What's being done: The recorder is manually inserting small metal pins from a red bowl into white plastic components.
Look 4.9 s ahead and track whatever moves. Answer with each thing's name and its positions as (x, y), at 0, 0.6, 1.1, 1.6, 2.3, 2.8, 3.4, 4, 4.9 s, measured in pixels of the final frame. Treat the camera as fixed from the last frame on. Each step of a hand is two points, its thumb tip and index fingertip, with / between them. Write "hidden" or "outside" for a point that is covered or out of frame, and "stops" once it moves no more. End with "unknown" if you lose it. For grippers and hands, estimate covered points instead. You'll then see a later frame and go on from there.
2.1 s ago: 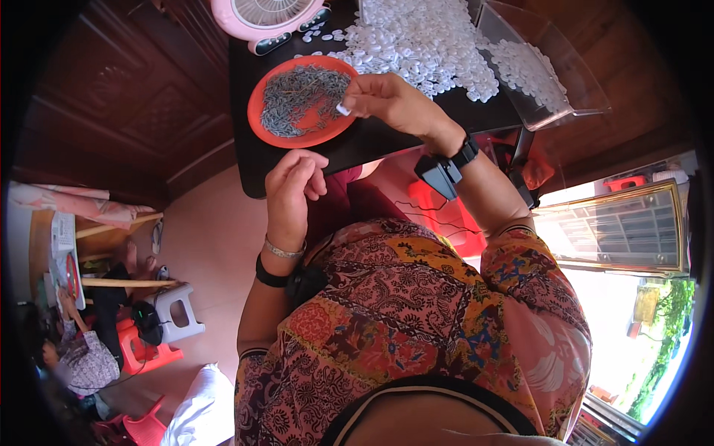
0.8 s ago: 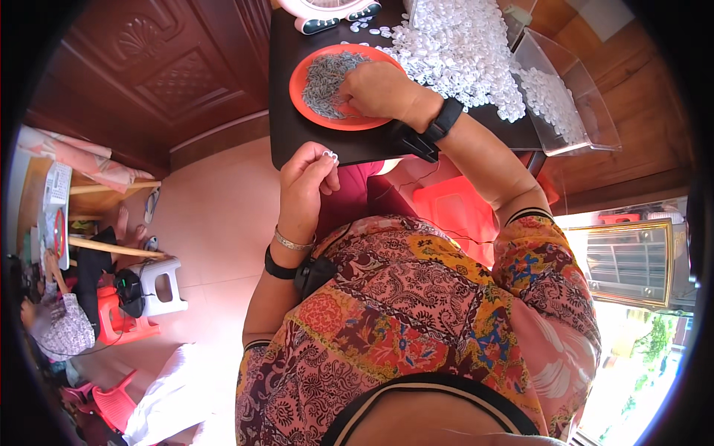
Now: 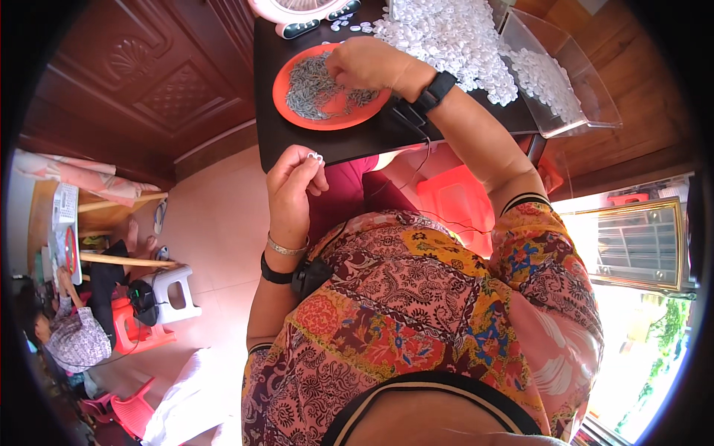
white plastic two-hole insert: (316, 157) (315, 157) (316, 152) (330, 155) (335, 164) (327, 165) (332, 165) (333, 165) (329, 151)
left hand: (313, 158)/(321, 168) (310, 159)/(319, 167) (315, 153)/(320, 162) (327, 157)/(328, 165) (332, 164)/(330, 175) (325, 166)/(327, 174) (330, 167)/(332, 175) (331, 166)/(333, 174) (326, 153)/(332, 160)
right hand: (343, 81)/(339, 79) (330, 99)/(332, 93) (342, 103)/(332, 102) (338, 144)/(334, 149) (342, 157)/(343, 154) (396, 85)/(394, 79) (423, 68)/(423, 66) (422, 61)/(422, 60) (353, 127)/(344, 122)

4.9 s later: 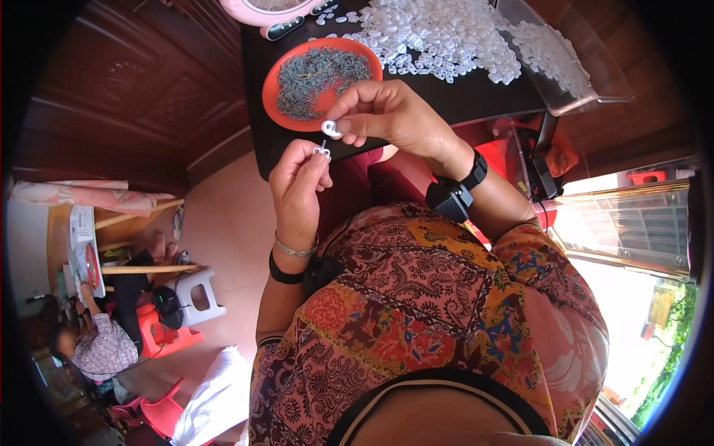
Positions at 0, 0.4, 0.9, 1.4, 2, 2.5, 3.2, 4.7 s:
white plastic oval shell: (331, 129) (326, 139) (321, 143) (321, 147) (326, 155) (326, 160) hidden hidden
left hand: (318, 154)/(325, 161) (321, 155)/(325, 163) (316, 154)/(322, 161) (313, 149)/(326, 154) (309, 151)/(326, 163) (310, 155)/(328, 168) (331, 159)/(344, 170) (317, 140)/(327, 128)
right hand: (340, 126)/(331, 122) (335, 139)/(325, 132) (331, 161)/(322, 143) (332, 171)/(324, 147) (329, 170)/(323, 152) (330, 171)/(325, 159) (453, 16)/(452, 8) (344, 130)/(342, 124)

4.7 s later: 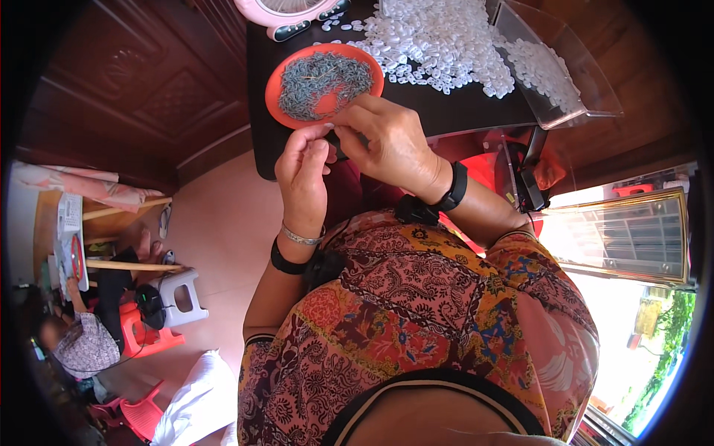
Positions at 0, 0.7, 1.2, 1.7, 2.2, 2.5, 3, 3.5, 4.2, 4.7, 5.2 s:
white plastic two-hole insert: hidden (326, 153) (315, 152) (314, 153) (317, 155) (313, 155) (315, 155) (311, 155) (321, 160) stops
left hand: (318, 139)/(328, 129) (315, 149)/(328, 153) (307, 150)/(317, 159) (309, 154)/(317, 159) (310, 155)/(319, 162) (308, 155)/(316, 162) (312, 157)/(316, 162) (308, 155)/(314, 161) (315, 160)/(319, 168) stops
right hand: (346, 132)/(345, 125) (332, 161)/(330, 149) (333, 111)/(332, 105) (335, 93)/(341, 88) (319, 112)/(320, 107) (322, 102)/(327, 99) (328, 99)/(332, 95) (326, 110)/(330, 112) (330, 152)/(332, 145) (333, 152)/(335, 145) (336, 154)/(338, 148)

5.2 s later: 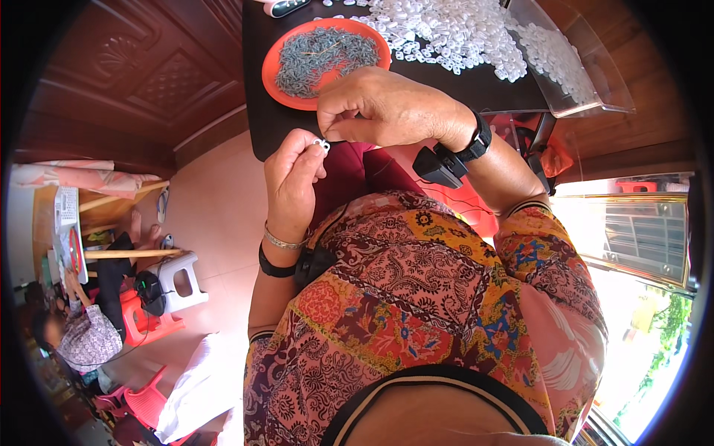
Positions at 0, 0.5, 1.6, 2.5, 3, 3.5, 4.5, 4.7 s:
white plastic two-hole insert: (324, 145) (325, 145) (329, 149) (323, 145) (315, 143) (316, 143) (312, 126) (315, 123)
small metal pin: (324, 138) (326, 139) (329, 142) (325, 136) (318, 136) (317, 133) (315, 118) (316, 119)
left hand: (317, 145)/(321, 154) (319, 146)/(323, 154) (326, 150)/(326, 160) (317, 145)/(325, 155) (313, 144)/(319, 155) (307, 140)/(319, 146) (307, 138)/(308, 118) (308, 142)/(311, 118)
right hand: (336, 136)/(338, 130) (339, 135)/(340, 131) (340, 143)/(346, 138) (336, 131)/(335, 128) (327, 149)/(329, 147) (330, 140)/(332, 139) (316, 129)/(309, 139) (318, 129)/(315, 140)

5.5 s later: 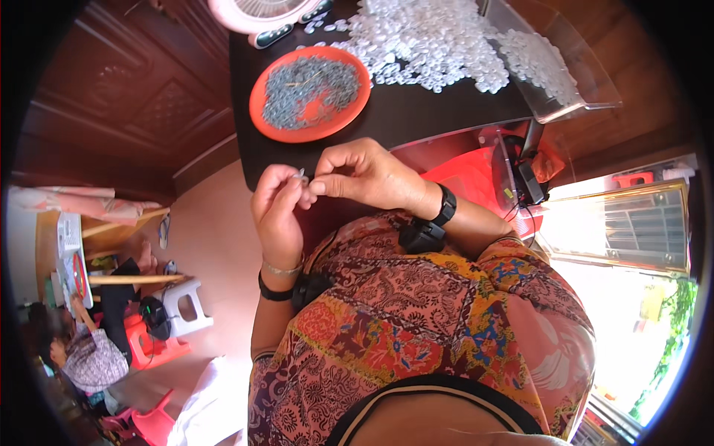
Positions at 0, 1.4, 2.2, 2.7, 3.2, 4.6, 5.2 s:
white plastic two-hole insert: (302, 178) (303, 163) (300, 169) (296, 171) (299, 172) (299, 180) (306, 177)
small metal pin: (302, 172) (302, 155) (300, 160) (296, 165) (297, 165) hidden hidden
white plastic oval shell: hidden (314, 116) (301, 148) (297, 156) (299, 156) (302, 171) (306, 173)
left hand: (292, 178)/(299, 181) (292, 160)/(302, 162) (294, 166)/(297, 175) (288, 170)/(294, 180) (295, 170)/(296, 179) (285, 168)/(299, 169) (288, 166)/(306, 182)
right hand: (315, 186)/(319, 189) (322, 115)/(306, 108) (312, 143)/(303, 139) (307, 153)/(300, 148) (309, 153)/(302, 149) (305, 187)/(298, 164) (307, 188)/(303, 170)

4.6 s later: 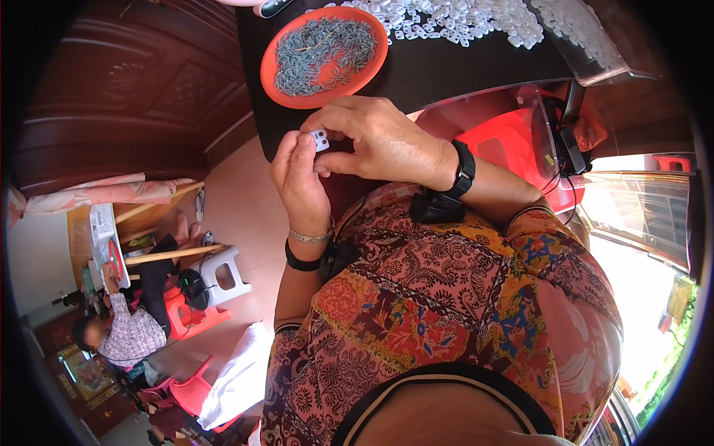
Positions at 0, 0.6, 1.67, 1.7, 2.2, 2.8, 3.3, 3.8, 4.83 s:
left hand: (301, 138)/(317, 137) (304, 135)/(325, 150) (334, 143)/(347, 151) (335, 143)/(347, 150) (338, 146)/(350, 155) (330, 140)/(346, 147) (325, 137)/(338, 144) (326, 140)/(336, 146) (320, 147)/(328, 152)

